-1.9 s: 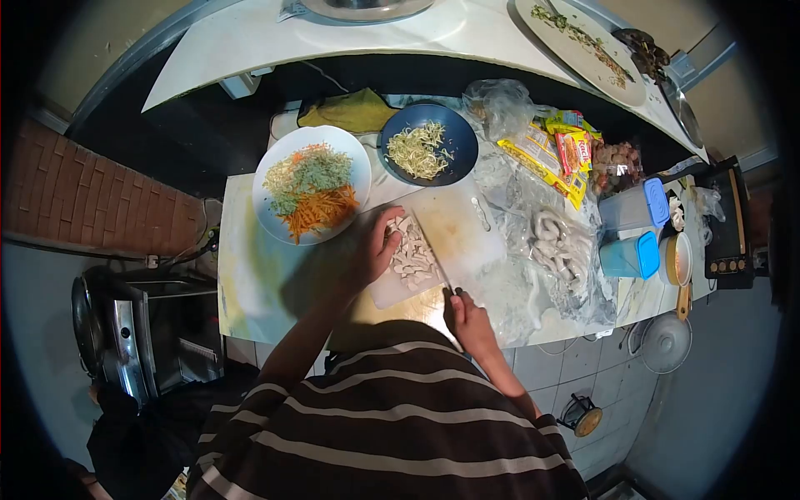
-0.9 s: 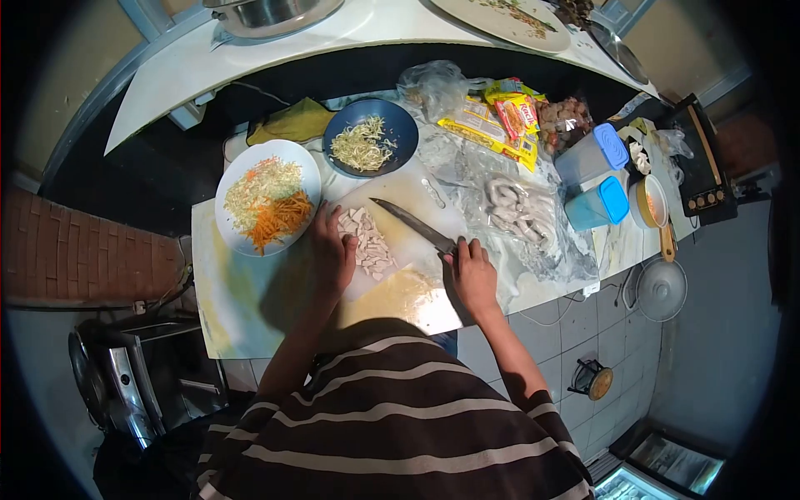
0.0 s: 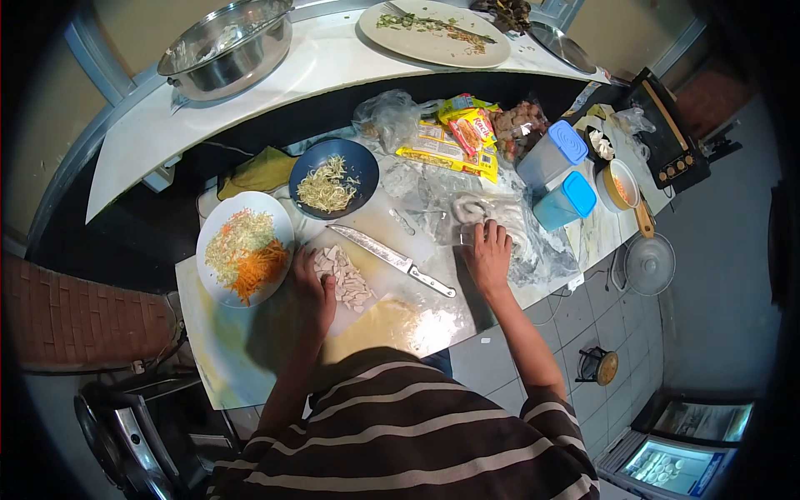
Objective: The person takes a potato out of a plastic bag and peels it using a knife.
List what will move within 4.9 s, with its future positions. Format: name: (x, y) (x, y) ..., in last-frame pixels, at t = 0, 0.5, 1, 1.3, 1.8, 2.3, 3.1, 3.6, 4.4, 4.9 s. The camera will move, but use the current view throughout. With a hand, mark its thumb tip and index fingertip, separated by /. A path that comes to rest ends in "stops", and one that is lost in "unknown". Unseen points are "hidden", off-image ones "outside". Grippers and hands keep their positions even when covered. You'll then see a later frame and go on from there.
clear bag of pale sausages: (492, 221) (497, 221) (502, 216) (527, 211) (523, 229) (530, 264) (522, 251) (535, 257) (569, 242) (573, 249)
right hand: (466, 247)/(477, 225) (479, 240)/(480, 230) (520, 217)/(515, 211) (565, 215)/(555, 210) (568, 230)/(557, 224) (571, 265)/(562, 259) (473, 280)/(492, 253) (509, 287)/(524, 259) (551, 267)/(564, 239) (456, 316)/(471, 275)

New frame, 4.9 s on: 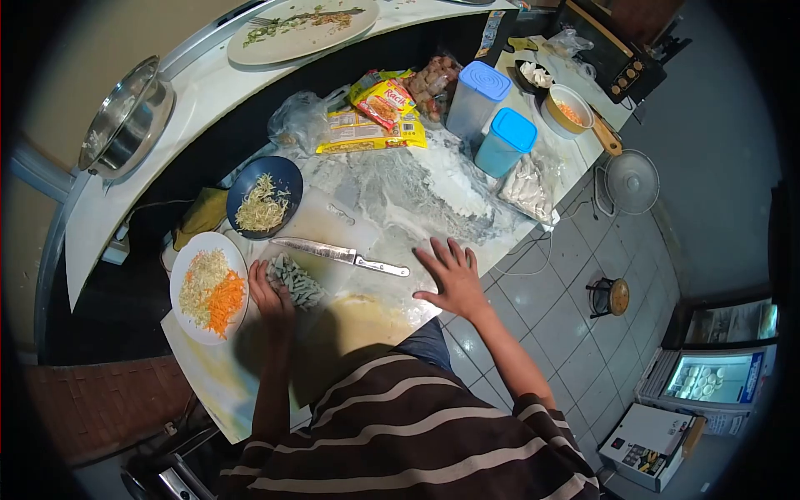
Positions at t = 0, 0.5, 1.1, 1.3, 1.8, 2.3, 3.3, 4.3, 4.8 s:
left hand: (283, 280)/(263, 258) (277, 280)/(254, 263) (283, 304)/(260, 287) (247, 313)/(226, 301) (286, 324)/(266, 310) (291, 326)/(276, 318) (277, 352)/(262, 349) (233, 326)/(224, 318) (286, 333)/(270, 320)
right hand: (416, 294)/(418, 248) (426, 254)/(426, 236) (366, 260)/(365, 242) (362, 268)/(359, 254) (346, 250)/(336, 231) (350, 244)/(343, 231) (356, 234)/(348, 228) (352, 238)/(348, 233) (353, 240)/(348, 231)

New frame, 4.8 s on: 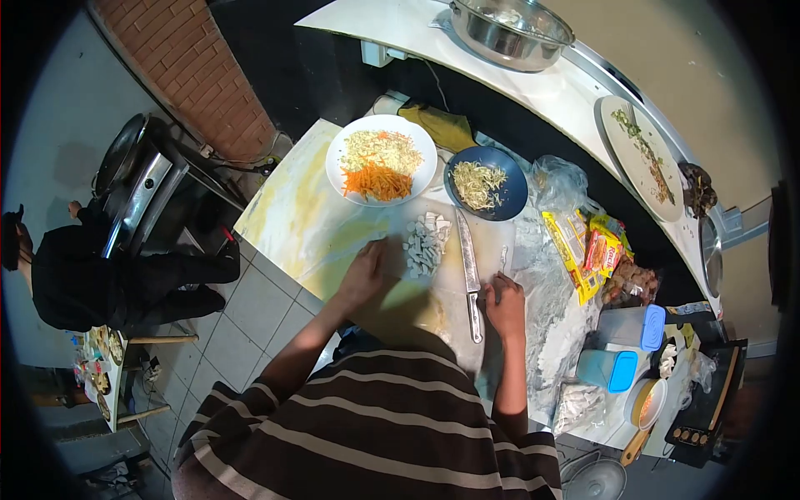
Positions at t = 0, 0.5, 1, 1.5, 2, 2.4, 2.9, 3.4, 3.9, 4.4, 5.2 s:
kitchen knife: (471, 272) (471, 272) (471, 272) (471, 272) (471, 272) (471, 272) (471, 272) (471, 272) (471, 272) (465, 286) (490, 297)
left hand: (381, 256)/(387, 236) (382, 267)/(373, 233) (377, 279)/(364, 244) (392, 253)/(379, 223) (378, 259)/(384, 228) (384, 260)/(376, 227) (377, 270)/(381, 237) (378, 281)/(377, 246) (378, 291)/(373, 264) (387, 290)/(382, 264) (401, 295)/(387, 274)
right hand: (490, 284)/(494, 276) (491, 284)/(491, 276) (482, 295)/(487, 289) (484, 290)/(488, 279) (489, 290)/(491, 275) (488, 289)/(491, 273) (492, 283)/(494, 269) (486, 283)/(492, 268) (479, 286)/(488, 271) (459, 326)/(477, 314) (497, 323)/(494, 325)

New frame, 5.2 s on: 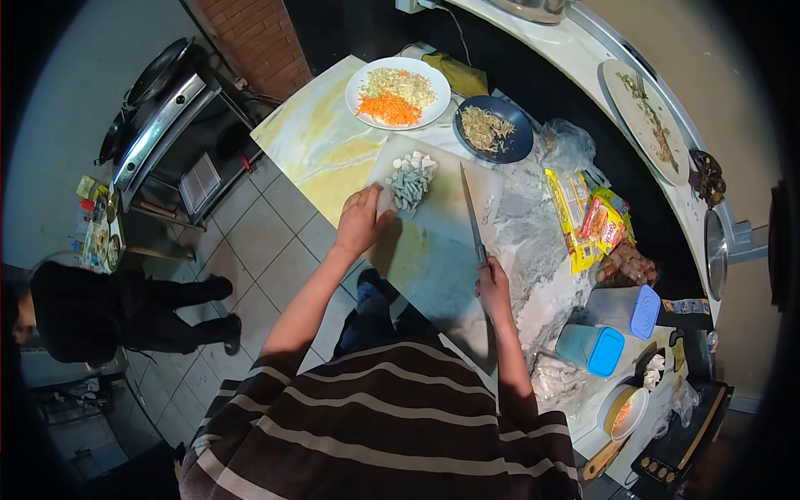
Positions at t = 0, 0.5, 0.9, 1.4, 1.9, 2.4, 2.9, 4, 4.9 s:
kitchen knife: (476, 231) (462, 200) (457, 175) (443, 167) stops
thin translucent plastic bag: (566, 146) (566, 146) (566, 146) (565, 155) (558, 140) (425, 156) (400, 226) (336, 161) (339, 133)
left hand: (388, 210)/(378, 186) (382, 214)/(376, 183) (383, 198)/(385, 178) (372, 188)/(377, 170) (400, 132)/(408, 113) (416, 175)/(426, 134) (368, 227)/(378, 194) (322, 152)/(315, 131) (324, 122)/(316, 116)
right hand: (480, 263)/(477, 265) (463, 230)/(478, 222) (456, 221)/(480, 204) (576, 159)/(592, 169) (594, 127)/(593, 115) (439, 175)/(428, 153) (415, 230)/(405, 201) (348, 136)/(342, 128) (339, 115)/(333, 102)

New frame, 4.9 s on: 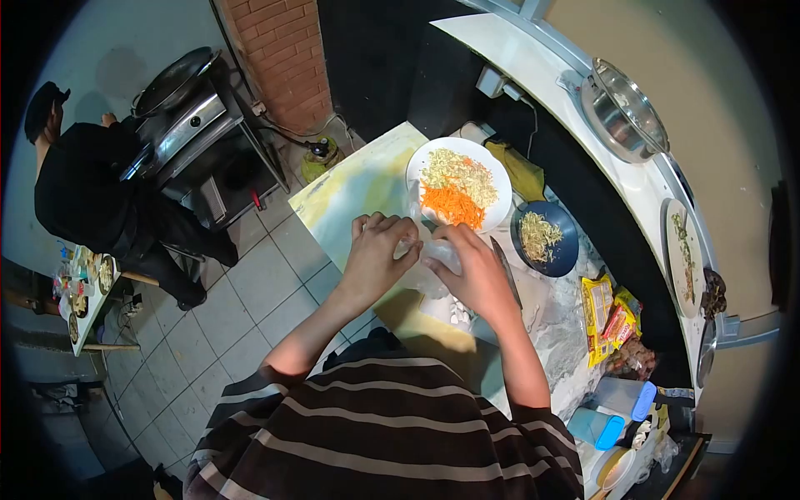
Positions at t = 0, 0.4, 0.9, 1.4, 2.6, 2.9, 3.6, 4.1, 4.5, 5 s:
thin translucent plastic bag: (431, 260) (424, 254) (417, 261) (422, 266) (453, 291) (459, 292) (455, 287) (443, 271) (426, 259) (435, 276)
left hand: (418, 247)/(410, 238) (396, 240)/(389, 235) (409, 261)/(411, 243) (418, 253)/(409, 239) (447, 269)/(436, 257) (452, 288)/(439, 281) (435, 255)/(441, 251) (439, 267)/(437, 247) (393, 242)/(394, 236) (425, 268)/(427, 250)
right hand: (444, 251)/(439, 233) (453, 252)/(449, 237) (420, 264)/(421, 251) (428, 256)/(432, 246) (472, 263)/(475, 253) (466, 283)/(470, 267) (479, 275)/(478, 250) (455, 272)/(451, 256) (473, 254)/(471, 243) (452, 272)/(453, 258)

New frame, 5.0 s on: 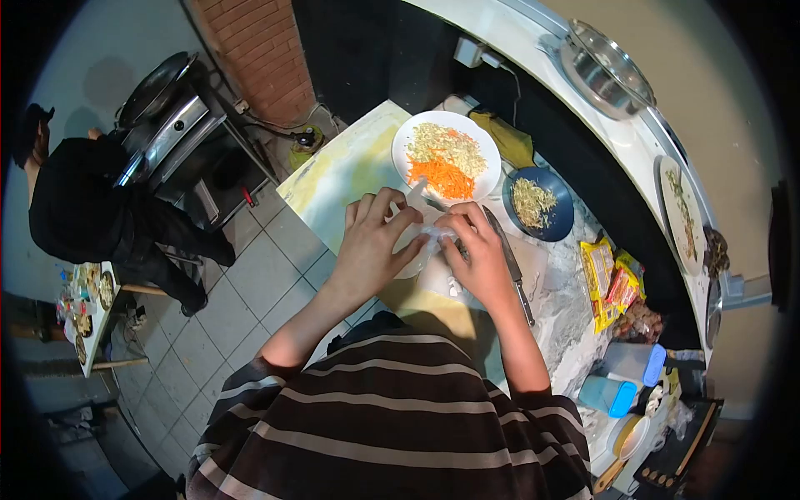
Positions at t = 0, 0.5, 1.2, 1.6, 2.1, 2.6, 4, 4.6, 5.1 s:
thin translucent plastic bag: (424, 240) (462, 218) (433, 195) (425, 164) (404, 189) (446, 216) (493, 240) (466, 198) (612, 264)
potato: hidden (463, 257) (435, 236) (415, 215) (409, 219) hidden (465, 248) (517, 270) (597, 313)
left hand: (415, 237)/(416, 219) (406, 160)/(411, 156) (372, 154)/(369, 145) (389, 154)/(372, 130) (365, 155)/(369, 152) (403, 239)/(388, 240) (400, 216)/(393, 214) (405, 210)/(407, 193) (591, 283)/(605, 266)
right hand: (443, 239)/(443, 225) (509, 217)/(510, 217) (493, 173)/(491, 182) (511, 166)/(506, 145) (475, 212)/(457, 179) (439, 238)/(427, 221) (473, 244)/(468, 230) (503, 289)/(523, 252) (597, 327)/(595, 296)

